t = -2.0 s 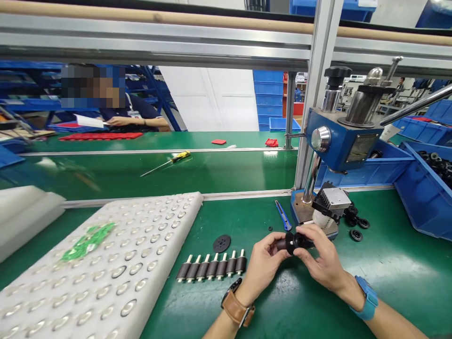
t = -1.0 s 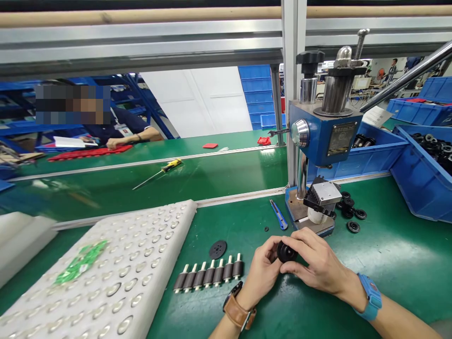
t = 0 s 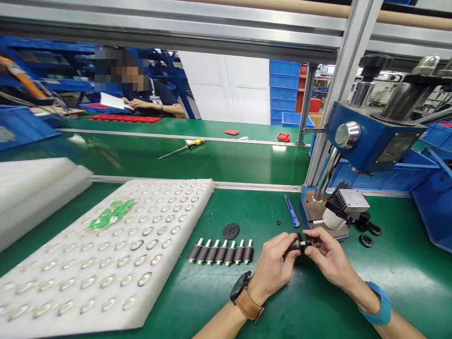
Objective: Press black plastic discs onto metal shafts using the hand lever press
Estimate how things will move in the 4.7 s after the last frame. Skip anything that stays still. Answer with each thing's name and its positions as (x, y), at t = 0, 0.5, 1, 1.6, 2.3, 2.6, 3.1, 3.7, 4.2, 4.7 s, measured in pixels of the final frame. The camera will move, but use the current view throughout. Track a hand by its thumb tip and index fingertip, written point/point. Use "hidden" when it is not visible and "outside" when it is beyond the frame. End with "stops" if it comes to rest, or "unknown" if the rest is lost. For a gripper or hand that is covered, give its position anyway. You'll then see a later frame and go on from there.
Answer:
dark cylindrical rotor shaft: (294, 245) (294, 244) (293, 244) (295, 246) hidden hidden hidden hidden (293, 226) (346, 183)
black plastic disc: (306, 242) (306, 240) (307, 242) (307, 247) (304, 250) (305, 249) (302, 251) (302, 250) (308, 224) (351, 177)
left hand: (297, 248)/(300, 245) (298, 249)/(300, 245) (296, 246)/(297, 240) (297, 250)/(299, 247) (301, 253)/(309, 244) (302, 253)/(309, 241) (302, 253)/(309, 247) (303, 253)/(306, 246) (302, 228)/(291, 222) (367, 183)/(353, 180)
right hand: (305, 249)/(302, 237) (306, 249)/(302, 234) (305, 248)/(301, 232) (305, 256)/(302, 239) (301, 266)/(302, 244) (303, 264)/(302, 242) (303, 263)/(301, 246) (304, 262)/(303, 246) (351, 247)/(346, 232) (380, 221)/(367, 213)

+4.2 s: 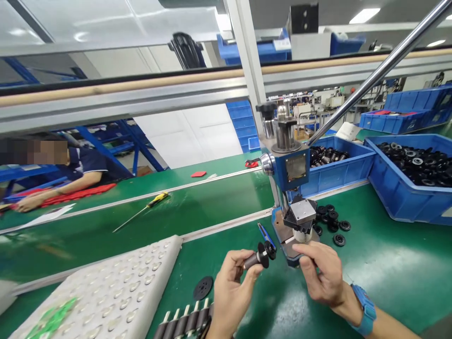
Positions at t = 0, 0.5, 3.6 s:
dark cylindrical rotor shaft: (253, 260) (290, 199) (294, 203)
black plastic disc: (268, 251) (293, 193) (295, 197)
left hand: (261, 259)/(252, 256) (305, 195)/(297, 194) (307, 197)/(306, 197)
right hand: (301, 263)/(293, 250) (328, 224)/(317, 219) unknown

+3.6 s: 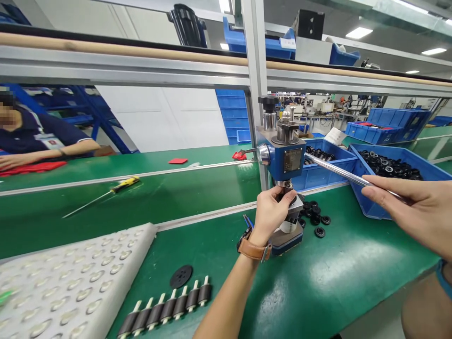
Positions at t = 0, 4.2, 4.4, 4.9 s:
dark cylindrical rotor shaft: (284, 197) (241, 256) (249, 258) (249, 259)
black plastic disc: (285, 191) (243, 249) (250, 255) (250, 256)
left hand: (296, 192)/(295, 192) (246, 245)/(243, 255) (248, 246)/(252, 251) (245, 245)/(250, 252)

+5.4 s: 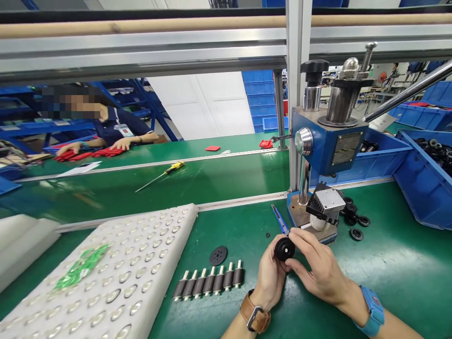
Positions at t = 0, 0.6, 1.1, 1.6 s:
dark cylindrical rotor shaft: (283, 252) (298, 243) hidden hidden
black plastic disc: (285, 250) (310, 251) hidden hidden
left hand: (284, 241)/(285, 241) (282, 240)/(287, 238) (255, 224)/(265, 226) (206, 219)/(217, 219)
right hand: (293, 258)/(289, 238) (307, 256)/(305, 237) (397, 110)/(400, 118) (303, 245)/(291, 244)

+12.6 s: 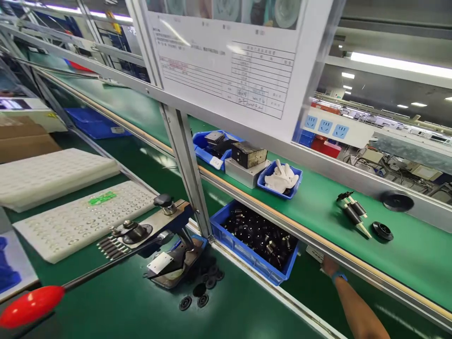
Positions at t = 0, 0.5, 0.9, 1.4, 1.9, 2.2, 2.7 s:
small white cardboard box: hidden (329, 282) outside outside outside outside outside

